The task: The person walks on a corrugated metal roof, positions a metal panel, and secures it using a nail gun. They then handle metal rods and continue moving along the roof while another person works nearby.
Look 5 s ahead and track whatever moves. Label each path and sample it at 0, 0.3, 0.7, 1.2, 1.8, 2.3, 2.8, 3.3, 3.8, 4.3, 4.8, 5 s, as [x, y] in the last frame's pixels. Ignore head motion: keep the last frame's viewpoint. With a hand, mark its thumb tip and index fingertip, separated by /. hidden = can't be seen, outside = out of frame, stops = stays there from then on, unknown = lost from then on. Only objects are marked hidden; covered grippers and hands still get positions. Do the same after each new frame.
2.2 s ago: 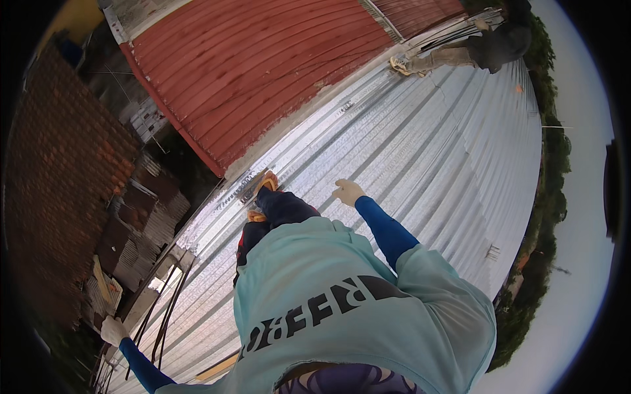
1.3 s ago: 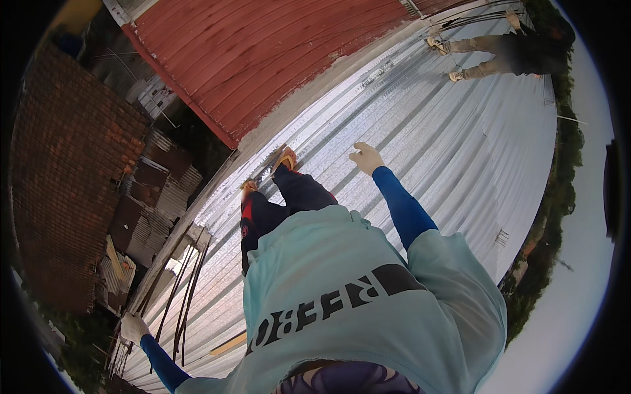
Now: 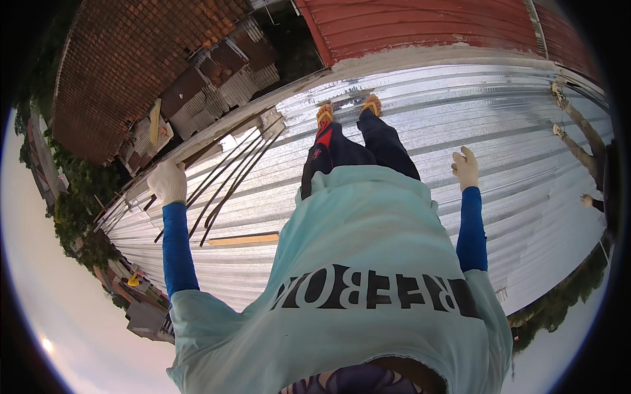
rusty steel rebar rod: [202, 151] [201, 154] [213, 147] [213, 146] [218, 143] [219, 141] [215, 138] [214, 137] [212, 139] [213, 138] [215, 135] hidden
left hand: [181, 163]/[173, 169] [187, 162]/[178, 169] [187, 162]/[181, 165] [176, 155]/[172, 157] [185, 151]/[183, 153] [186, 147]/[184, 149] [181, 146]/[174, 145] [182, 148]/[173, 147] [181, 148]/[173, 148] [181, 148]/[173, 147] [178, 146]/[171, 145] [182, 138]/[176, 136]
right hand: [454, 153]/[460, 147] [422, 172]/[429, 165] [395, 181]/[404, 174] [404, 172]/[412, 167] [406, 161]/[416, 157] [385, 189]/[393, 187] [405, 172]/[414, 168] [395, 185]/[403, 181] [399, 181]/[407, 176] [394, 182]/[402, 177] [395, 179]/[403, 173] [395, 176]/[405, 171]

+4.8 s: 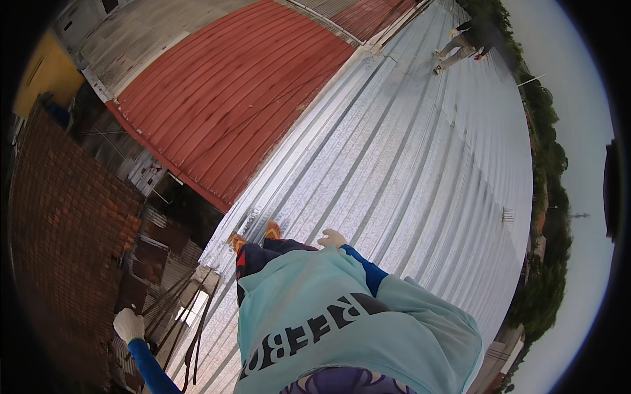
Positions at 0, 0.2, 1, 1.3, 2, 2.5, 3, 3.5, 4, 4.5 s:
rusty steel rebar rod: [160, 299] hidden hidden hidden [159, 311] [155, 312] [157, 308] [163, 310] [174, 312] [160, 298]
left hand: [136, 318]/[131, 319] [137, 311]/[132, 311] [128, 238]/[121, 230] [131, 313]/[121, 309] [148, 320]/[142, 325] [148, 322]/[145, 327] [150, 323]/[150, 327] [149, 323]/[148, 327] [148, 321]/[142, 322] [133, 306]/[127, 307]
right hand: [317, 241]/[322, 232] [317, 239]/[322, 230] [311, 273]/[314, 274] [307, 271]/[311, 267] [327, 237]/[329, 227] [275, 284]/[268, 275] [282, 292]/[278, 292] [275, 293]/[271, 291] [269, 279]/[267, 279] [301, 257]/[302, 259]

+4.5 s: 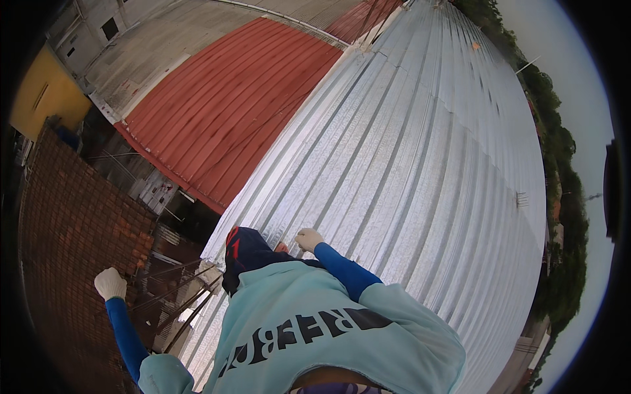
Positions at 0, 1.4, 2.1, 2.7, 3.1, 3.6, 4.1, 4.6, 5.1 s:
right hand: [295, 237]/[297, 241] [320, 267]/[322, 266] [318, 258]/[321, 257] [318, 251]/[319, 249] [298, 247]/[299, 244] [309, 258]/[312, 255] [296, 240]/[298, 238] [308, 254]/[311, 256] [306, 245]/[308, 244]

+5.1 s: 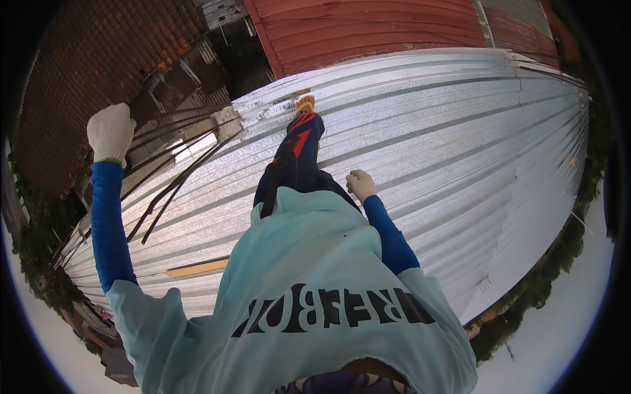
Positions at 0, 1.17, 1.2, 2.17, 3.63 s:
rusty steel rebar rod: [166, 114] [167, 118] [170, 118] [167, 111] [168, 144]
left hand: [128, 121]/[120, 119] [133, 97]/[130, 99] [133, 97]/[131, 100] [131, 107]/[128, 102] [285, 104]/[279, 106]
right hand: [348, 176]/[348, 174] [354, 181]/[356, 177] [355, 180]/[356, 176] [347, 158]/[348, 155] [307, 81]/[304, 73]

